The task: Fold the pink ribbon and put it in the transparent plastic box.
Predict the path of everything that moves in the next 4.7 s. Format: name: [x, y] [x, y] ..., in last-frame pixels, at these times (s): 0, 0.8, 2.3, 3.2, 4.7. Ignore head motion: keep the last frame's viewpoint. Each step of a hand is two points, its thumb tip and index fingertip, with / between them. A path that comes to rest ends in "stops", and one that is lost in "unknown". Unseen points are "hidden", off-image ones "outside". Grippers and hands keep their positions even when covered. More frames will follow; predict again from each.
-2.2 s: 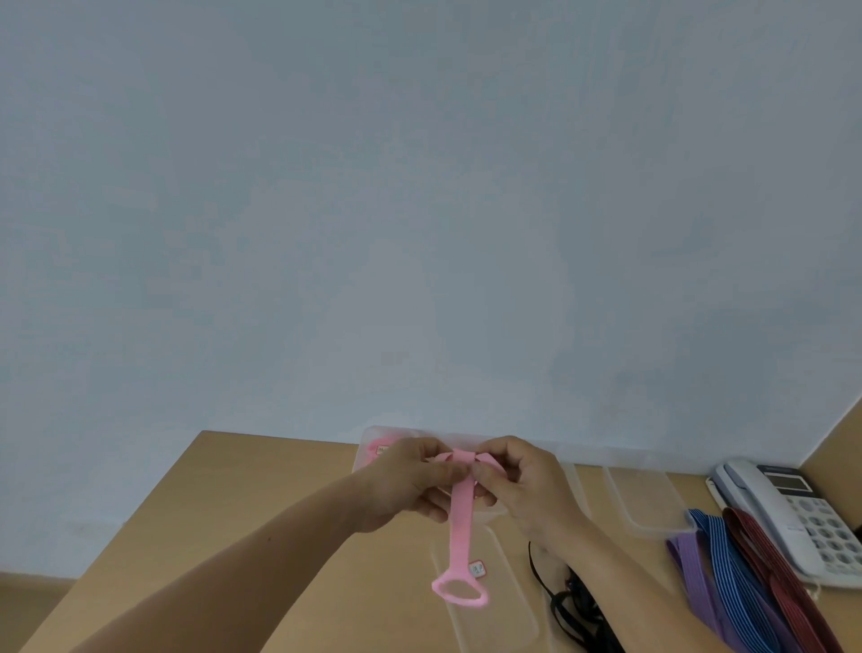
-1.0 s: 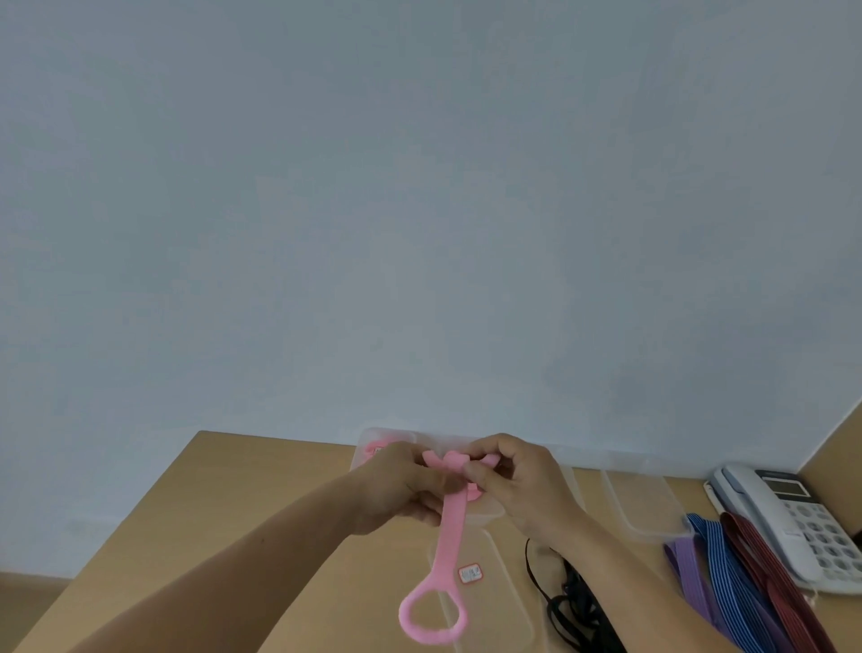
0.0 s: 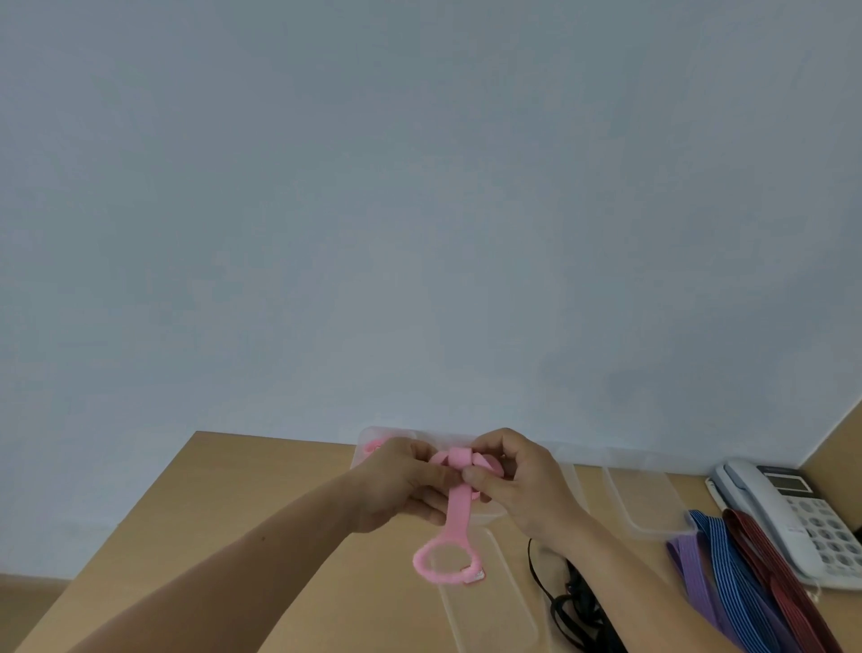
pink ribbon with ring ends: [459, 501] [457, 506] [464, 488] [452, 469] [468, 493]
right hand: [466, 474]/[470, 458] [465, 471]/[467, 463] [467, 493]/[474, 463] [457, 478]/[457, 451] [464, 489]/[465, 483]

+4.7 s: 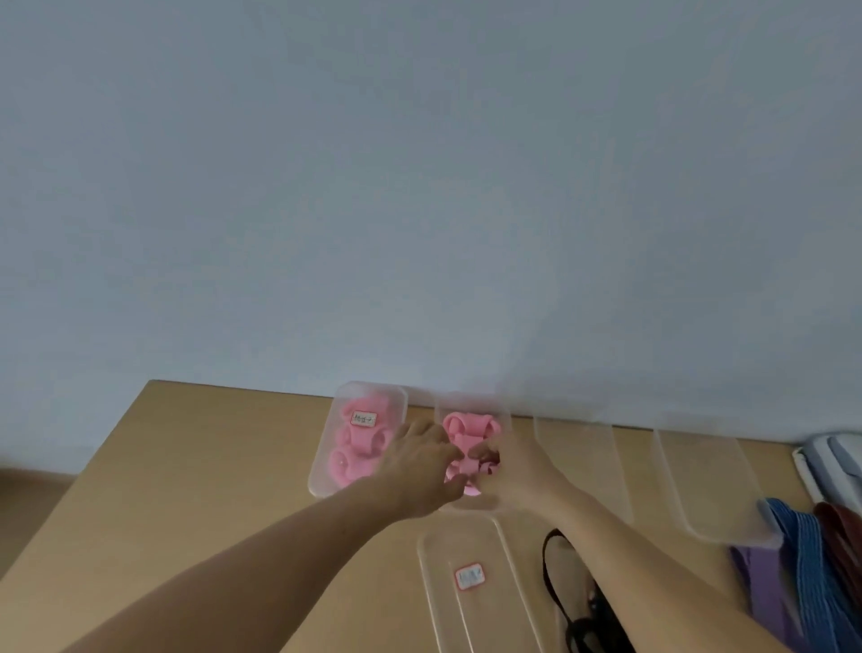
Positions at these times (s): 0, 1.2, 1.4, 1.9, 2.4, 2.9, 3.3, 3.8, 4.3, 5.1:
transparent lid with label: [478, 592] [478, 592] [478, 592] [477, 599] [459, 608] [476, 473] [476, 451] stops
left hand: [466, 472]/[459, 456] [449, 496]/[446, 491] [451, 484]/[453, 486] [424, 537]/[442, 521] [412, 542]/[422, 513] [431, 453]/[426, 449] [434, 449]/[433, 433] [423, 444]/[431, 432] [486, 450]/[476, 400] [477, 445]/[460, 395]
right hand: [462, 479]/[464, 472] [482, 486]/[473, 481] [488, 482]/[484, 484] [449, 619]/[514, 577] [484, 585]/[493, 608] [503, 463]/[503, 476] [498, 429]/[506, 442] [500, 437]/[506, 446] [492, 437]/[507, 406] [497, 499]/[506, 432]

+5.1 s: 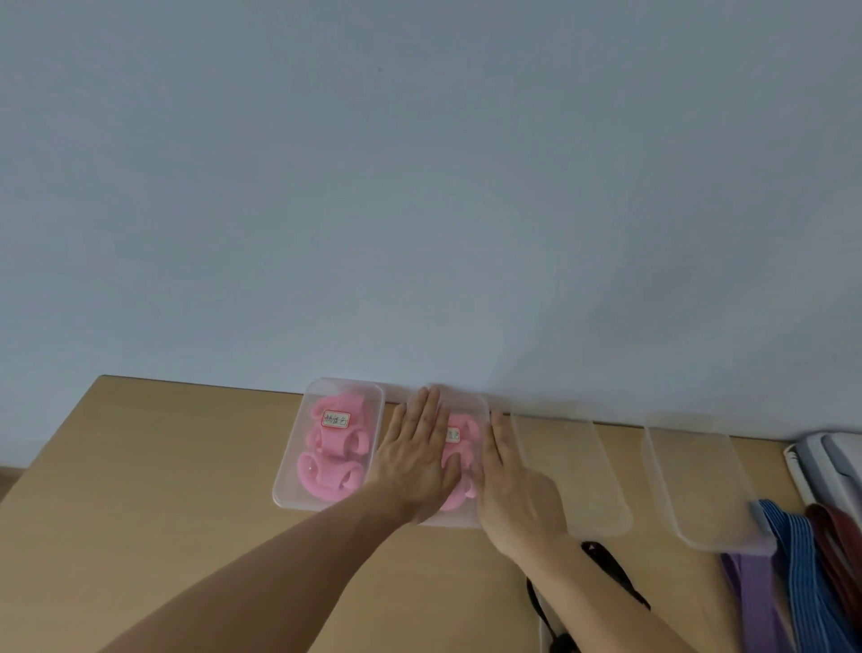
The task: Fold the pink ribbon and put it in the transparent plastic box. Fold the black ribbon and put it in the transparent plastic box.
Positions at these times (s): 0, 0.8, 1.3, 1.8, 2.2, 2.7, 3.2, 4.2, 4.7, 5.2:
transparent lid with label: [455, 459] [449, 457] [445, 457] [439, 451] [448, 452] [437, 449] stops
left hand: [459, 450]/[441, 394] [444, 448]/[434, 395] [433, 442]/[425, 393] [421, 433]/[424, 390] [430, 459]/[441, 408] [508, 488]/[514, 438] [545, 495]/[541, 452] [583, 548]/[592, 501] outside/[637, 588] outside
right hand: [480, 506]/[490, 434] [439, 488]/[476, 450] [456, 491]/[476, 437] [451, 491]/[473, 436] [513, 500]/[521, 447] [601, 547]/[595, 520] [591, 545]/[614, 565] [601, 646]/[637, 614] outside outside

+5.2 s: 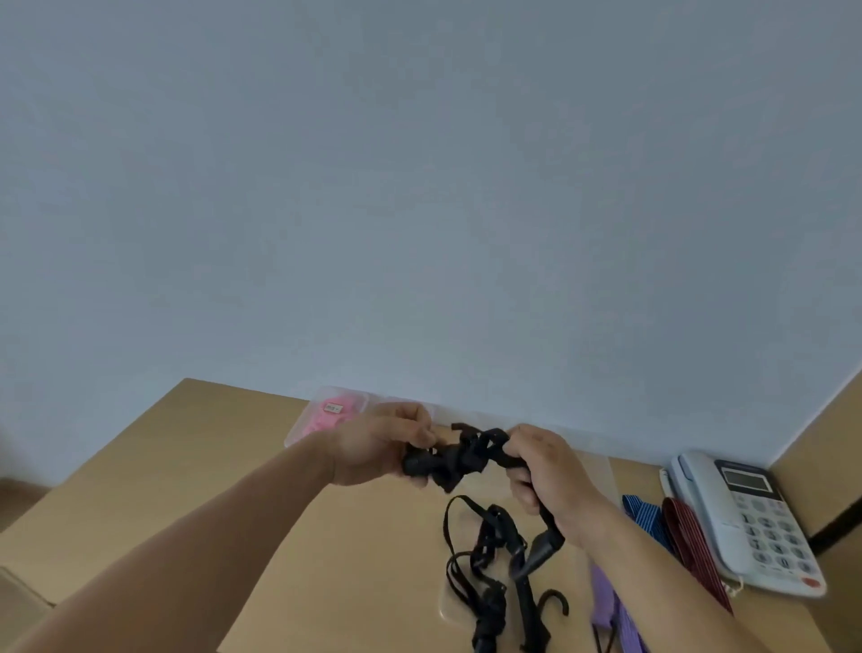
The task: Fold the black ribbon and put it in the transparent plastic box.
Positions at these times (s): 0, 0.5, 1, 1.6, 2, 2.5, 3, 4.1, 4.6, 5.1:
black ribbon with hooks: [482, 455] [449, 430] [453, 416] [484, 412] [496, 414] [478, 404] [477, 395] [510, 406] [489, 387] [492, 396]
left hand: [431, 447]/[420, 439] [417, 385]/[426, 382] [419, 428]/[438, 414] [433, 390]/[449, 375] [417, 418]/[437, 383] [415, 338]/[418, 346] [399, 274]/[406, 277] [450, 330]/[453, 358] [467, 328]/[472, 342] [477, 345]/[483, 319]
right hand: [508, 448]/[511, 453] [421, 414]/[423, 436] [430, 420]/[442, 415] [445, 414]/[463, 431] [472, 410]/[471, 427] [462, 391]/[428, 399] [455, 417]/[458, 443] [517, 341]/[499, 361] [476, 344]/[473, 346] [482, 343]/[463, 349]

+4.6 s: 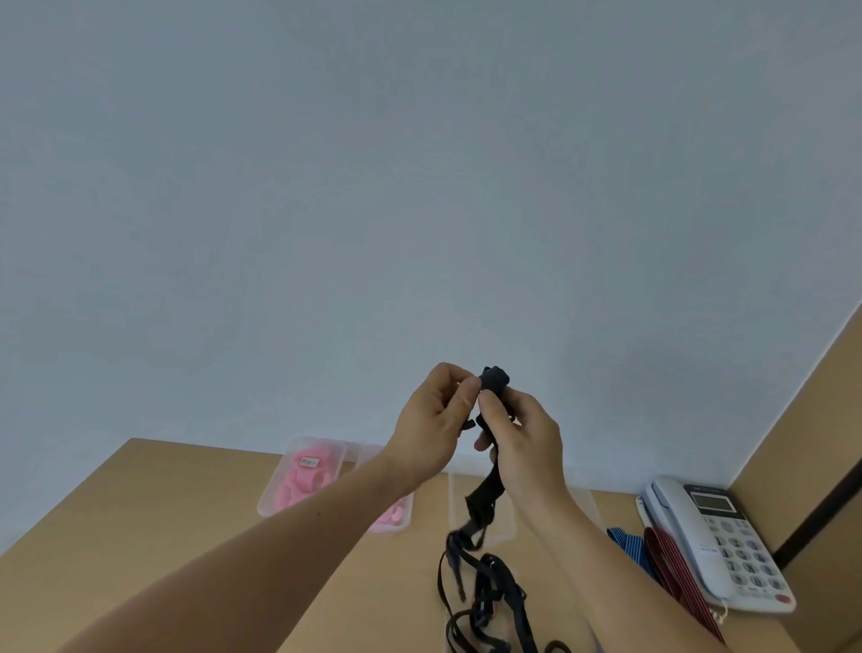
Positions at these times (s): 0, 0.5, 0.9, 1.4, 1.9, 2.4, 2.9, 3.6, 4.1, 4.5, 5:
black ribbon with hooks: [494, 438] [497, 446] [493, 435] [488, 448] [500, 443] [498, 453] [504, 444] [496, 443] [497, 421] [497, 408] [498, 442]
left hand: [474, 381]/[478, 395] [485, 398]/[484, 369] [484, 411]/[500, 416] [470, 420]/[496, 392] [479, 396]/[490, 414] [453, 435]/[480, 416] [468, 414]/[486, 418] [445, 432]/[474, 401] [480, 414]/[482, 435] [473, 409]/[480, 421] [465, 418]/[471, 408]
right hand: [483, 396]/[478, 397] [489, 395]/[469, 402] [490, 399]/[477, 385] [495, 397]/[458, 439] [510, 409]/[482, 452] [483, 429]/[465, 445] [495, 418]/[472, 431] [492, 415]/[459, 440] [490, 416]/[469, 432] [487, 412]/[487, 468] [505, 401]/[471, 427]

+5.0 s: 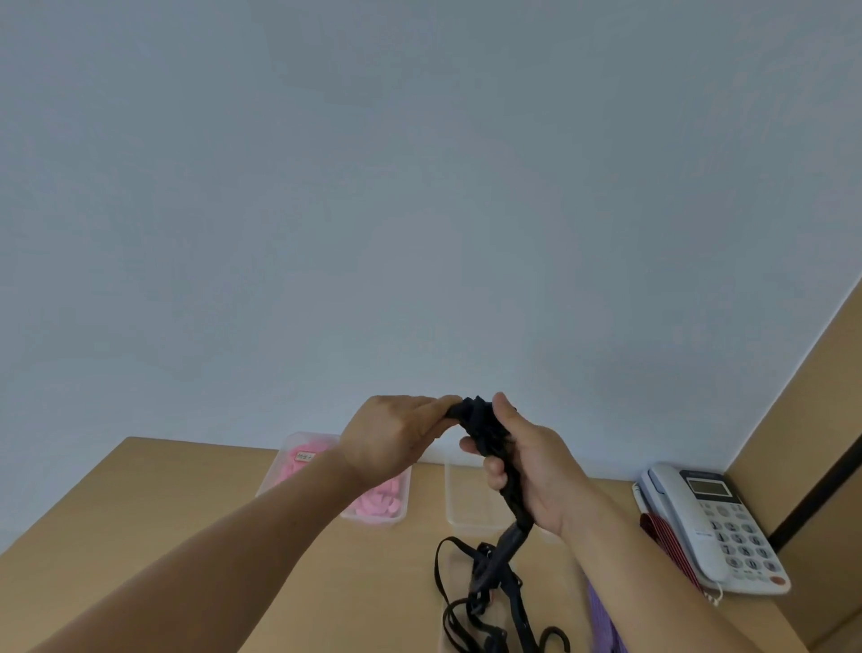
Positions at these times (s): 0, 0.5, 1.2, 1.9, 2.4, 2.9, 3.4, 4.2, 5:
black ribbon with hooks: [488, 434] [488, 430] [490, 431] [465, 420] [452, 399] [446, 401] [444, 431] [383, 415] [388, 424]
left hand: [454, 411]/[461, 400] [467, 403]/[479, 424] [460, 435]/[486, 405] [466, 435]/[469, 410] [453, 411]/[439, 387] [447, 402]/[430, 401] [439, 426]/[453, 444] [396, 425]/[383, 400] [389, 420]/[392, 425]
right hand: [494, 393]/[461, 419] [492, 402]/[466, 432] [491, 402]/[466, 432] [475, 427]/[478, 437] [474, 426]/[470, 410] [460, 419]/[468, 389] [420, 450]/[445, 413] [401, 425]/[396, 443] [403, 426]/[399, 425]

